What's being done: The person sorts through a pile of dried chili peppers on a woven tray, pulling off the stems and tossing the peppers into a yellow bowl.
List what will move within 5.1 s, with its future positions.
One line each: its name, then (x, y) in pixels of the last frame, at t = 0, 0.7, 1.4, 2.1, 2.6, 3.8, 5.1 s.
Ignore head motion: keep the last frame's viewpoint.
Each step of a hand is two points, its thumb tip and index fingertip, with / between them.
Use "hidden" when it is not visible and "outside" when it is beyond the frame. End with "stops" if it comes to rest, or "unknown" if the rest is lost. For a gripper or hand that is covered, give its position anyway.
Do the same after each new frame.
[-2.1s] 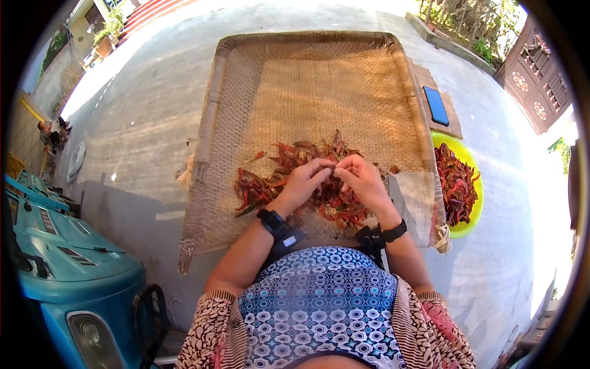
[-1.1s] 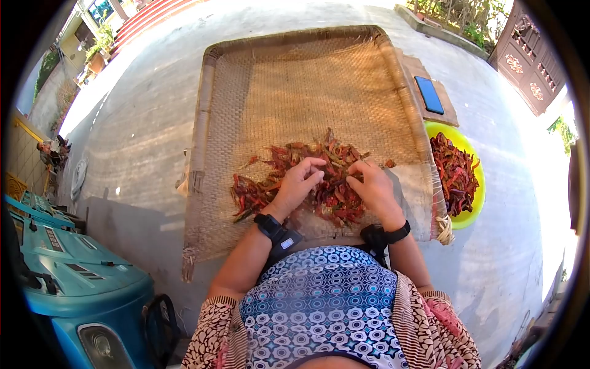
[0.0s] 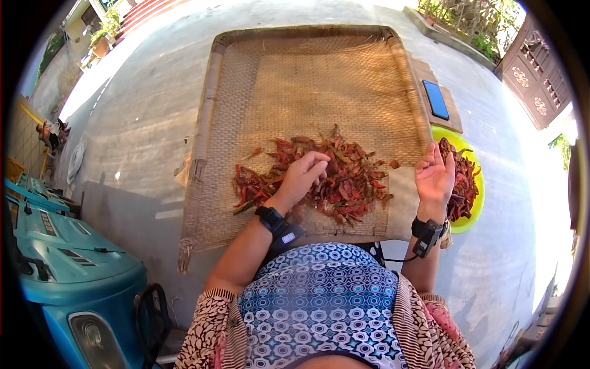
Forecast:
left hand: (325, 163)/(329, 161) (324, 165)/(327, 163) (324, 167)/(327, 164) (324, 165)/(328, 160) (324, 166)/(328, 150) (331, 175)/(330, 157) (322, 164)/(325, 157)
right hand: (449, 152)/(434, 142) (442, 230)/(458, 130) (440, 212)/(445, 155) (351, 161)/(354, 156) (345, 158)/(350, 155) (413, 142)/(408, 140) (367, 152)/(367, 150)

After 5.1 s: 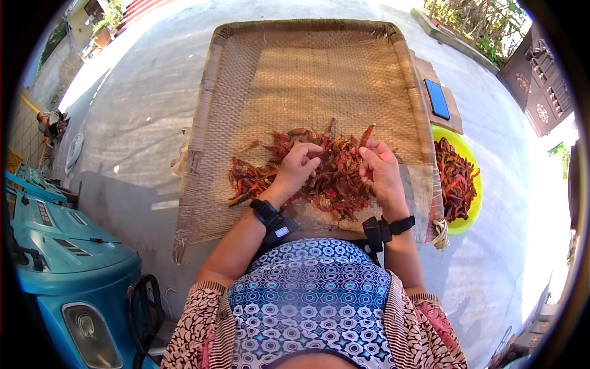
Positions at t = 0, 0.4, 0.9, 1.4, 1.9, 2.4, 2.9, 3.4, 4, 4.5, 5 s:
short red dried chili: hidden hidden (330, 162) (449, 149) hidden hidden hidden hidden hidden hidden hidden
brown dried chili: hidden hidden hidden hidden hidden hidden hidden (325, 162) (441, 147) hidden hidden
bright red dried chili: hidden hidden hidden hidden hidden hidden hidden hidden hidden (337, 159) (369, 141)
left hand: (319, 158)/(322, 151) (320, 165)/(324, 155) (322, 165)/(323, 161) (296, 149)/(297, 137) (312, 156)/(309, 149) (310, 154)/(312, 147) (304, 156)/(300, 147) (319, 161)/(320, 157) (326, 174)/(327, 161) (324, 172)/(332, 164) (326, 182)/(327, 165)
right hand: (365, 148)/(364, 146) (429, 145)/(420, 139) (334, 166)/(334, 162) (452, 148)/(441, 139) (349, 158)/(347, 151) (332, 165)/(331, 166) (429, 146)/(420, 141) (332, 160)/(330, 162) (444, 150)/(437, 144) (340, 164)/(341, 160) (381, 145)/(377, 145)

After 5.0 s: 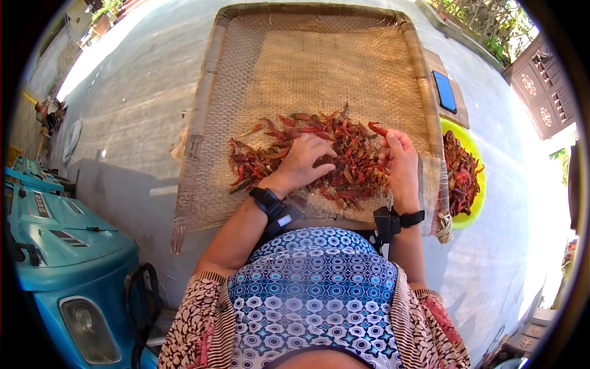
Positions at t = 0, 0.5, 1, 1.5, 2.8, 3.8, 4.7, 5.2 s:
wrinkled red dried chili: hidden hidden (331, 147) (368, 127) hidden hidden hidden hidden
left hand: (332, 169)/(334, 152) (326, 153)/(326, 146) (322, 142)/(321, 140) (327, 150)/(325, 141) (337, 172)/(335, 159) (328, 163)/(330, 153) (331, 164)/(331, 153) (333, 170)/(332, 164)
right hand: (391, 133)/(387, 134) (410, 138)/(403, 132) (333, 156)/(333, 152) (381, 135)/(374, 139) (348, 152)/(350, 156) (396, 140)/(392, 135) (343, 167)/(342, 159) (344, 156)/(346, 151)

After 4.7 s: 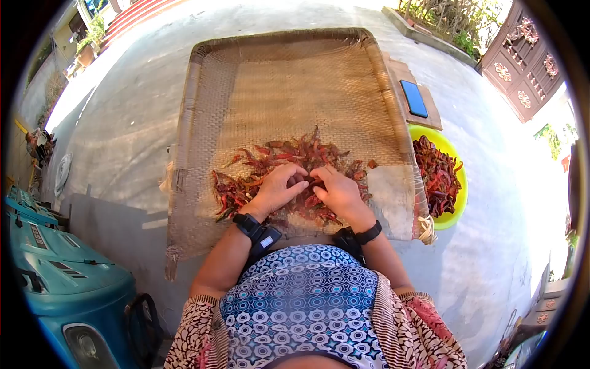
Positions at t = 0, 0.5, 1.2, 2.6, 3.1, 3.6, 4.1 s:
small brownish dried chili: hidden hidden hidden hidden (309, 182) (390, 136) hidden
left hand: (305, 185)/(304, 175) (308, 190)/(306, 185) (310, 189)/(306, 178) (295, 175)/(295, 167) (303, 179)/(303, 176) (296, 174)/(297, 172) (301, 180)/(301, 176)
right hand: (317, 186)/(315, 179) (316, 177)/(317, 171) (330, 165)/(329, 165) (316, 184)/(317, 179) (314, 188)/(316, 182) (393, 142)/(382, 137) (319, 164)/(323, 159)

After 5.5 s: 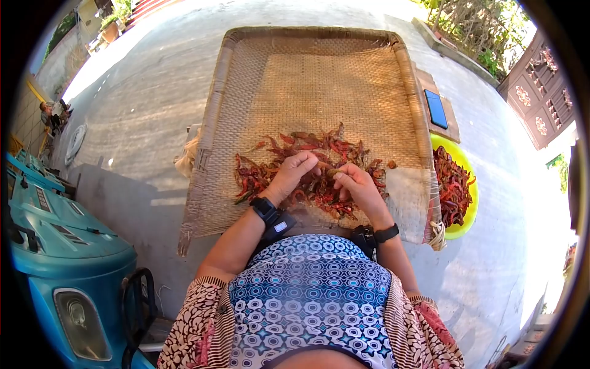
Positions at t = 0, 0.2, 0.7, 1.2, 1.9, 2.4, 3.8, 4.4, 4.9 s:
yellow-brown dried chili: (331, 172) (330, 169) (329, 166) (407, 145) hidden hidden hidden hidden hidden
dark red dried chili: hidden hidden hidden hidden (325, 166) (437, 152) hidden hidden hidden
left hand: (316, 159)/(319, 165) (323, 165)/(324, 160) (323, 169)/(321, 171) (317, 161)/(321, 163) (319, 166)/(323, 165) (325, 186)/(328, 175) (322, 172)/(324, 167) stops
right hand: (338, 174)/(338, 179) (336, 173)/(336, 178) (335, 171)/(334, 175) (416, 150)/(408, 150) (327, 181)/(329, 183) (441, 154)/(434, 149) (343, 173)/(342, 175) (421, 156)/(413, 151) (327, 179)/(330, 175)

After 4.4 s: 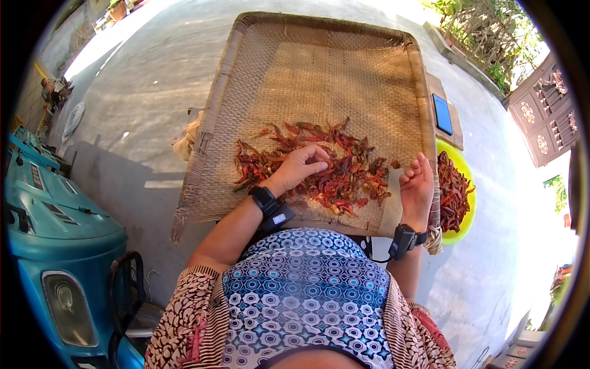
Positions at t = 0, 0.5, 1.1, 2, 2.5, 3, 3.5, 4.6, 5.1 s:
small brown dried chili: hidden hidden hidden (334, 161) (340, 159) (403, 148) (421, 153) hidden hidden
left hand: (325, 165)/(327, 160) (326, 166)/(326, 162) (327, 164)/(330, 156) (325, 163)/(330, 156) (322, 156)/(327, 151) (323, 160)/(327, 156) (323, 161)/(327, 158) (317, 154)/(320, 153) (319, 156)/(322, 153)
right hand: (427, 160)/(419, 154) (331, 173)/(334, 169) (335, 168)/(336, 159) (344, 166)/(343, 160) (350, 161)/(347, 157) (408, 155)/(404, 151) (423, 161)/(420, 157) (337, 170)/(335, 157) (343, 161)/(342, 155)

